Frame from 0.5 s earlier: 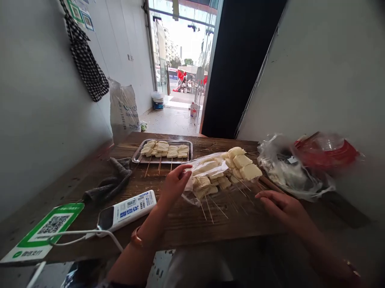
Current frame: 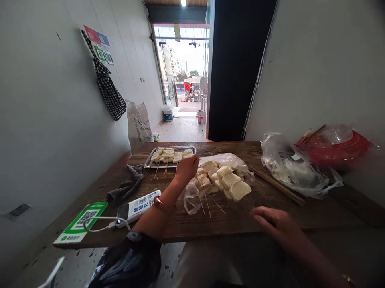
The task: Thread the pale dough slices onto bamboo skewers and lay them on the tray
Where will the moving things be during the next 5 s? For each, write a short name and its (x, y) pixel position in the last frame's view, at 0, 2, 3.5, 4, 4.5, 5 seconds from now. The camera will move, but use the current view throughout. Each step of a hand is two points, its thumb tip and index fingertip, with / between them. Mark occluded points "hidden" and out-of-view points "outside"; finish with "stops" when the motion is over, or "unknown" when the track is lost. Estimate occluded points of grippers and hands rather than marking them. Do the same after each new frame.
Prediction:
clear plastic bag of dough skewers: (215, 179) (236, 175) stops
bunch of dough skewers: (170, 156) (170, 156) (173, 157) (173, 158) (172, 157) (164, 140)
left hand: (198, 159)/(198, 163) (213, 186)/(214, 173) (166, 168)/(166, 168) (174, 170)/(175, 171) (180, 167)/(178, 171) (168, 152)/(164, 156)
right hand: (255, 216)/(249, 221) (185, 163)/(186, 165) (182, 170)/(185, 170) unknown

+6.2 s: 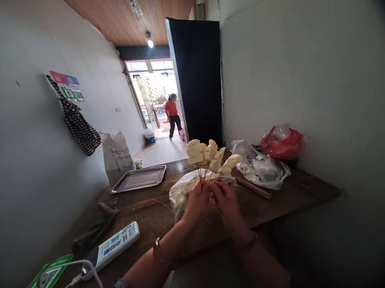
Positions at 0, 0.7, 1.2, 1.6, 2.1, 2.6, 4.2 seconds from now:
clear plastic bag of dough skewers: (189, 190) (189, 190) (189, 190) (189, 190) (206, 194) (206, 193) (212, 187)
bunch of dough skewers: (209, 157) (235, 154) (179, 154) (191, 159) (196, 150) (201, 150) (204, 140)
small bunch of dough skewers: hidden hidden (264, 167) (258, 181) (240, 200) (224, 199) (205, 178)
left hand: (210, 185)/(208, 190) (233, 185)/(233, 191) (191, 181)/(190, 185) (198, 188)/(195, 192) (202, 168)/(198, 171) (203, 167)/(200, 170) (203, 159)/(204, 163)
right hand: (213, 185)/(211, 186) (237, 182)/(233, 186) (253, 189)/(250, 193) (268, 217)/(265, 220) (261, 233)/(260, 243) (240, 221)/(239, 230) (209, 192)/(208, 191)

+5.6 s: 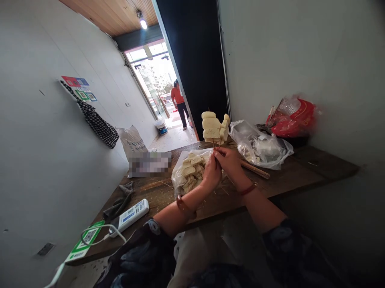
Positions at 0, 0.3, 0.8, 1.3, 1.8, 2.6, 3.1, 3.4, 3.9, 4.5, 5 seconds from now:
clear plastic bag of dough skewers: (192, 172) (192, 172) (192, 172) (201, 173) (191, 171) (191, 171) (204, 171) (201, 172) (203, 171) (201, 170) (199, 171)
bunch of dough skewers: (215, 129) (216, 131) (223, 132) (231, 146) (222, 147) (209, 141) (203, 138) (208, 129) (211, 124) stops
small bunch of dough skewers: hidden hidden hidden hidden hidden (253, 146) (246, 155) (230, 168) (215, 158) (210, 155) (209, 153)
right hand: (214, 153)/(211, 152) (218, 154)/(215, 152) (229, 156)/(226, 156) (246, 169)/(242, 167) (229, 170)/(225, 168) (248, 165)/(248, 169) (258, 176)/(253, 181) (249, 184)/(247, 192) (221, 168)/(221, 170) (212, 163)/(212, 165) (216, 161)/(212, 160)

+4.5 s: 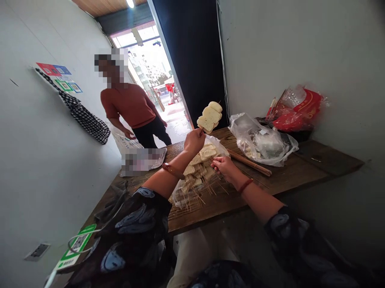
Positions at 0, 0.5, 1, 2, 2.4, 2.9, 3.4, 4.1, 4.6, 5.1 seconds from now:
clear plastic bag of dough skewers: (199, 170) (196, 171) (194, 170) (190, 170) stops
bunch of dough skewers: (210, 118) (208, 118) (211, 129) (218, 159) (170, 180) (182, 201) (181, 196) (189, 173) (200, 169) (182, 182)
skewer of pale dough slices: hidden hidden hidden hidden (217, 164) (203, 156) (199, 151) hidden hidden hidden
right hand: (210, 161)/(211, 164) (215, 158)/(210, 157) (218, 159)/(216, 158) unknown

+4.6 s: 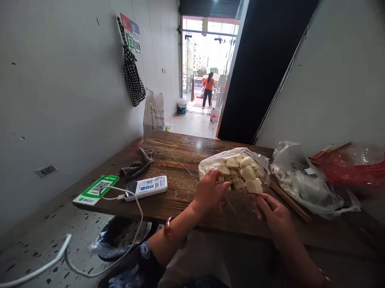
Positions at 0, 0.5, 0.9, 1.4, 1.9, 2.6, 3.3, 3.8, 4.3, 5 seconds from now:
clear plastic bag of dough skewers: (233, 170) (232, 171) (230, 168) (231, 168) (237, 168) (237, 168) (236, 169) (230, 182) (239, 188) (227, 201)
bunch of dough skewers: (250, 176) (227, 179) (215, 170) (208, 167) (224, 167) (224, 165) hidden hidden hidden hidden
left hand: (229, 185)/(224, 179) (201, 157)/(203, 158) (205, 158)/(207, 160) (201, 157)/(201, 157) (207, 162)/(208, 160) (215, 174)/(212, 165) (213, 156)/(210, 157) (246, 186)/(243, 180) unknown
right hand: (254, 195)/(250, 198) (234, 193)/(235, 201) (216, 178)/(216, 181) (206, 180)/(208, 186) (208, 169)/(210, 176) (213, 179)/(213, 182) (262, 151)/(261, 156) (236, 173)/(238, 178) (239, 171)/(233, 179) (231, 176)/(237, 181)

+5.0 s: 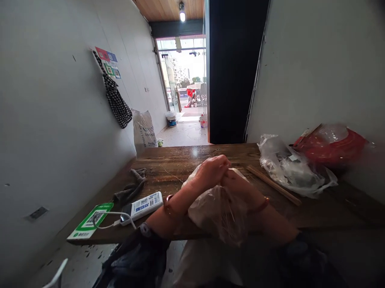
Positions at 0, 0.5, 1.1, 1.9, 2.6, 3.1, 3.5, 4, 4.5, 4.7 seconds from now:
clear plastic bag of dough skewers: (217, 204) (214, 209) (216, 202) (215, 204) (222, 200) (223, 195) (226, 194) (228, 194) (223, 189) (220, 188)
left hand: (225, 165)/(228, 168) (226, 174)/(227, 172) (215, 190)/(214, 177) (214, 181)/(218, 184) (199, 196)/(196, 201) (225, 206)/(226, 217) (222, 193)/(215, 202) (224, 206)/(222, 209) (221, 195)/(217, 203) (219, 192)/(216, 200)
right hand: (215, 179)/(221, 183) (215, 176)/(217, 188) (218, 177)/(214, 181) (215, 182)/(214, 185) (238, 209)/(248, 226) (236, 208)/(247, 224) (239, 209)/(245, 226) (242, 213)/(239, 222) (220, 246)/(217, 218) (231, 204)/(223, 195)

